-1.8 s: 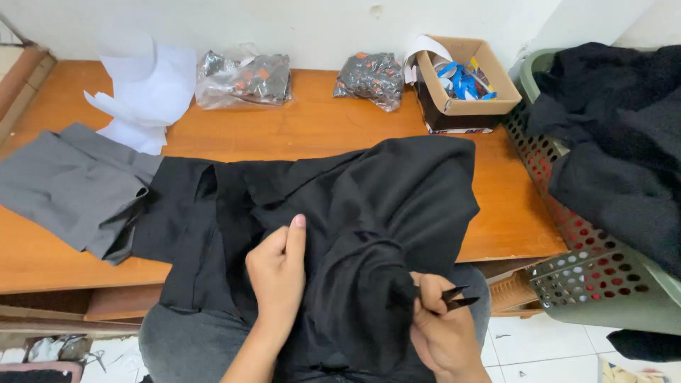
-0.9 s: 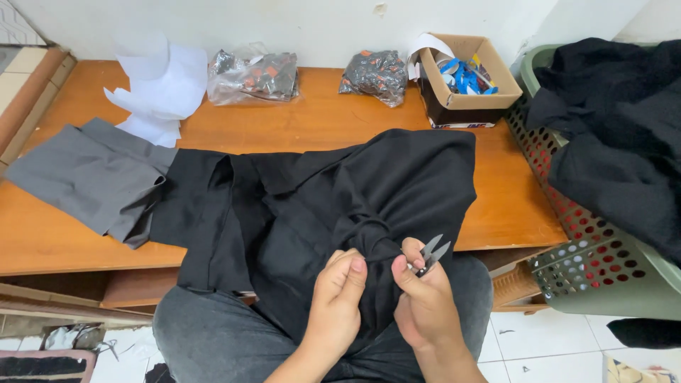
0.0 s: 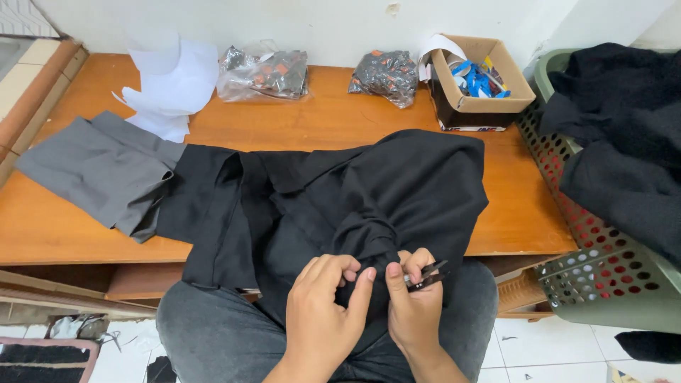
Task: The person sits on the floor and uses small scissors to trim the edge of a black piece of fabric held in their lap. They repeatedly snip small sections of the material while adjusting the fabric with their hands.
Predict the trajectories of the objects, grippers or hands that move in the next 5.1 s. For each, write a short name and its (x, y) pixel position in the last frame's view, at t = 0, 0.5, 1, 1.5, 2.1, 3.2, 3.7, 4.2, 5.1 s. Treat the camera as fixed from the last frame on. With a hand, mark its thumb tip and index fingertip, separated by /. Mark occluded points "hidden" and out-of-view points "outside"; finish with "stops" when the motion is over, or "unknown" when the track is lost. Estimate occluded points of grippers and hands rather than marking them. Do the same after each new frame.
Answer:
black fabric garment: (340, 221) (334, 222) (333, 223) (333, 223) (332, 226) (332, 229) stops
small black thread scissors: (428, 277) (403, 251) (425, 231) (431, 216) (435, 314) (399, 319) (397, 308) (397, 325) (411, 323)
left hand: (370, 271)/(359, 278) (342, 276)/(354, 277) (360, 300)/(335, 280) (348, 284)/(346, 250) (348, 273)/(355, 275) (331, 295)/(332, 307) (325, 289)/(310, 319) (365, 316)/(348, 313) (353, 299)/(353, 314)
right hand: (392, 263)/(414, 284) (364, 259)/(401, 254) (389, 228)/(416, 243) (403, 213)/(421, 228) (385, 291)/(420, 322) (348, 307)/(389, 328) (366, 303)/(390, 319) (374, 311)/(392, 331) (375, 308)/(404, 328)

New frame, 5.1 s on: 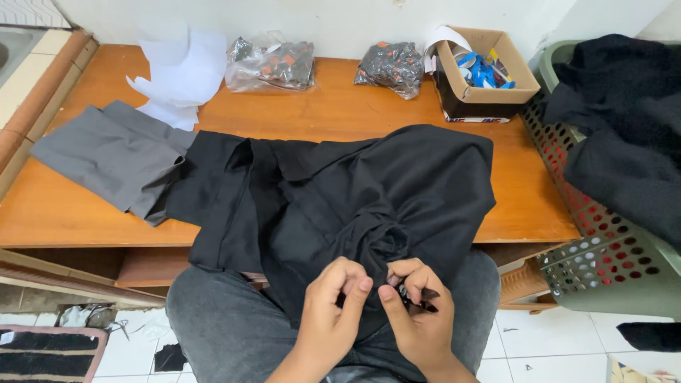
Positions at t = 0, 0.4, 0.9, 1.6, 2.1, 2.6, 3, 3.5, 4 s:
small black thread scissors: (421, 299) (425, 305) (412, 305) (419, 292) (423, 297) (405, 317) (421, 313) (412, 249) hidden
left hand: (366, 276)/(365, 292) (371, 301)/(364, 308) (344, 290)/(354, 298) (359, 280)/(358, 310) (353, 302)/(352, 301) (337, 305)/(336, 309) (335, 317)/(333, 307) (290, 316)/(295, 326) (323, 331)/(326, 347)
right hand: (387, 285)/(414, 304) (386, 287)/(413, 311) (367, 297)/(404, 314) (382, 297)/(407, 301) (371, 301)/(410, 310) (351, 310)/(396, 324) (368, 301)/(406, 319) (395, 232)/(407, 253) (327, 371)/(351, 360)

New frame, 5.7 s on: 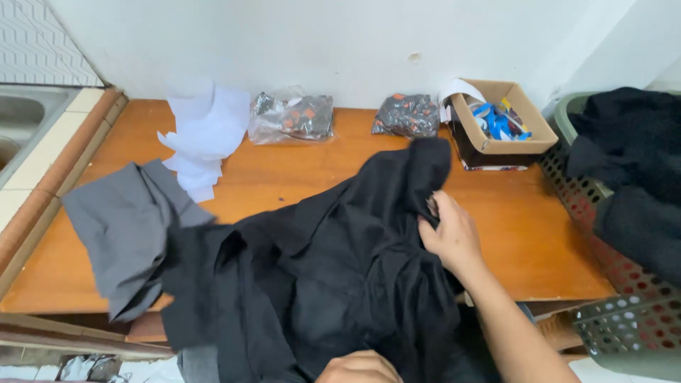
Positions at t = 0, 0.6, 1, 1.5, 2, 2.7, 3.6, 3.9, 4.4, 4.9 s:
black fabric garment: (335, 277) (310, 176) (307, 159) (311, 130) (306, 122) (311, 116) (317, 113) stops
small black thread scissors: (433, 207) (452, 144) (441, 178) (438, 166) (435, 146) (427, 147) (434, 139) (433, 129) (410, 139) (410, 142)
left hand: (392, 377)/outside (376, 248)/(369, 214) (399, 160)/(394, 166) (386, 161)/(394, 164) (396, 155)/(399, 154) (398, 151)/(398, 152) (410, 152)/(402, 146) (401, 140)/(405, 141) (405, 132)/(409, 134) (405, 141)/(409, 141)
right hand: (422, 219)/(433, 211) (432, 142)/(437, 158) (405, 179)/(435, 184) (408, 170)/(432, 176) (401, 153)/(431, 157) (407, 142)/(425, 151) (418, 137)/(430, 146) (439, 117)/(427, 143) (421, 131)/(411, 161) (419, 134)/(414, 162)

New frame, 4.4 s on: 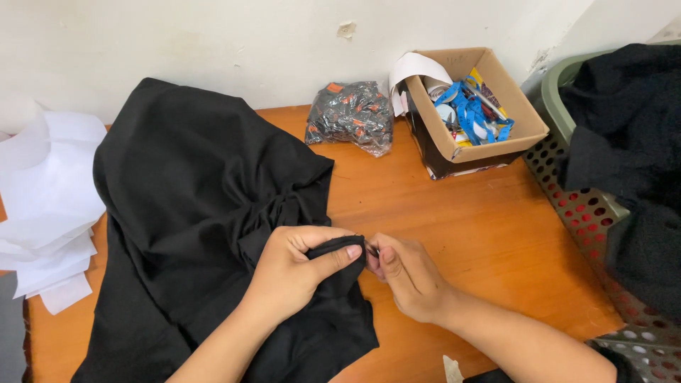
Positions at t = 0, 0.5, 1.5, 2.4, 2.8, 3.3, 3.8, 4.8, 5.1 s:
small black thread scissors: (371, 249) (372, 253) (369, 258) (370, 256) (369, 258) (368, 260) stops
left hand: (362, 250)/(369, 246) (364, 258)/(370, 254) (360, 268)/(372, 259) (360, 265)/(370, 256) (358, 267)/(369, 259) (358, 270)/(369, 265) stops
right hand: (386, 248)/(377, 275) (383, 251)/(381, 277) (377, 251)/(384, 281) (380, 248)/(389, 279) (378, 249)/(386, 281) (376, 250)/(388, 281) (375, 246)/(387, 285) stops

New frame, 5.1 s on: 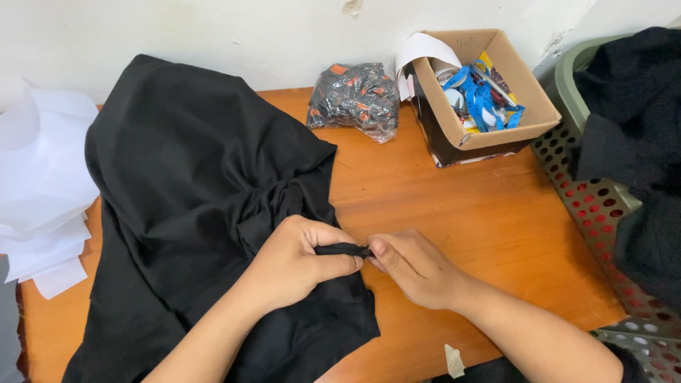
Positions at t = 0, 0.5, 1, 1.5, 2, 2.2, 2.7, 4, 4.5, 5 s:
small black thread scissors: (369, 252) (371, 251) (370, 255) (369, 254) (368, 255) (367, 257) (370, 257) (386, 237) (419, 253) (430, 225)
left hand: (358, 257)/(369, 255) (359, 261)/(368, 259) (361, 263)/(372, 263) (359, 263)/(371, 263) (357, 260)/(365, 264) (355, 261)/(365, 267) (352, 262)/(362, 270) (367, 273)/(357, 281) (375, 266)/(374, 255) (359, 246)/(374, 233)
right hand: (378, 237)/(387, 276) (380, 234)/(389, 274) (378, 236)/(388, 275) (379, 237)/(391, 276) (376, 236)/(389, 275) (375, 237)/(389, 276) (377, 240)/(393, 278) (397, 225)/(387, 256) (373, 259)/(373, 249) (399, 227)/(390, 227)

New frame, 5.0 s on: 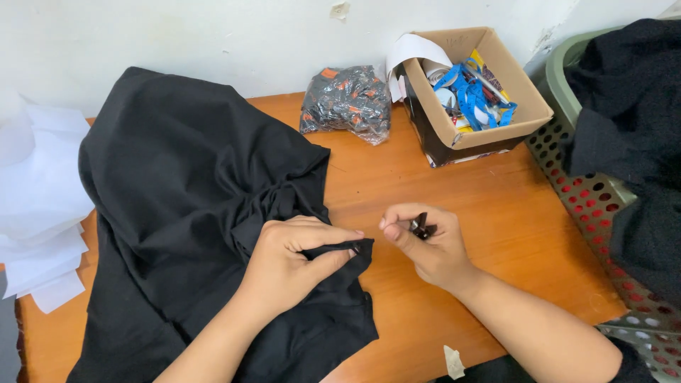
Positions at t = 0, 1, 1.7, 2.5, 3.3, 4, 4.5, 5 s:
small black thread scissors: (421, 227) (377, 251) (377, 256) (374, 252) (384, 243) (415, 241) (417, 286) (412, 266)
left hand: (350, 250)/(365, 237) (369, 257)/(369, 247) (367, 258)/(368, 248) (369, 262)/(370, 256) (370, 262)/(367, 242) (326, 243)/(319, 218) (278, 215)/(256, 229) (317, 247)/(285, 203)
right hand: (390, 229)/(383, 229) (383, 257)/(377, 264) (391, 251)/(381, 269) (388, 241)/(385, 262) (399, 241)/(374, 255) (376, 231)/(372, 234) (380, 241)/(375, 236) (374, 241)/(375, 241)

